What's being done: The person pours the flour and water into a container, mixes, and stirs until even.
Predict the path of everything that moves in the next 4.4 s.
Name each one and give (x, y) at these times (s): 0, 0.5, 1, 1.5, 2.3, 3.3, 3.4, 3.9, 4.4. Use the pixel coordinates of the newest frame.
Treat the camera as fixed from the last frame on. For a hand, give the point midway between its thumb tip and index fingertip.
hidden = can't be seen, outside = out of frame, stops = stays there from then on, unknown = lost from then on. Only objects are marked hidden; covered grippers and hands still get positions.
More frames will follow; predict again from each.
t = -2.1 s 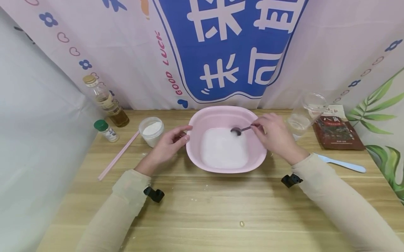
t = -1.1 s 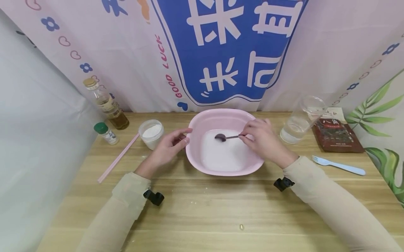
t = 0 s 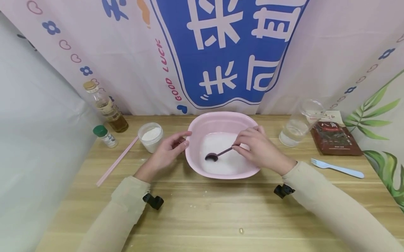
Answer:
dark brown spoon: (224, 151) (238, 135) (245, 147) (222, 147) (247, 148) (250, 143) (251, 149) (229, 149) (222, 144)
right hand: (228, 148) (238, 134) (244, 142) (224, 144) (248, 145) (251, 143) (252, 147) (233, 148) (223, 146)

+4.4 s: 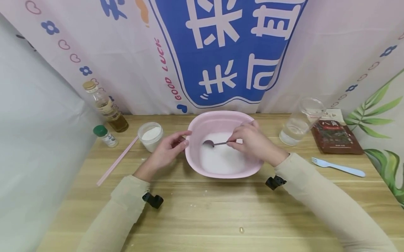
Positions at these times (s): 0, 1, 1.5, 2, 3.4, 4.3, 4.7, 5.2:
dark brown spoon: (222, 143) (239, 138) (226, 160) (251, 146) (250, 138) (247, 150) (245, 154) (230, 140)
right hand: (223, 146) (238, 140) (230, 158) (255, 145) (250, 138) (250, 149) (248, 152) (233, 141)

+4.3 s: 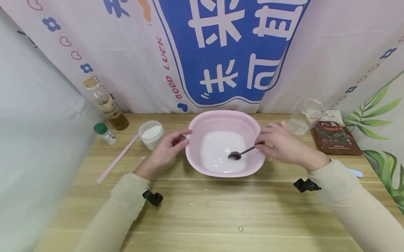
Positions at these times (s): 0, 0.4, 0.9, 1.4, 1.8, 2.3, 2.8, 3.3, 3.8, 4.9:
dark brown spoon: (247, 150) (245, 154) (231, 140) (247, 145) (230, 146) (243, 135) (229, 148) (240, 148) (250, 138) (300, 155)
right hand: (250, 148) (248, 151) (234, 140) (247, 141) (234, 142) (240, 137) (232, 149) (245, 149) (260, 140) (310, 166)

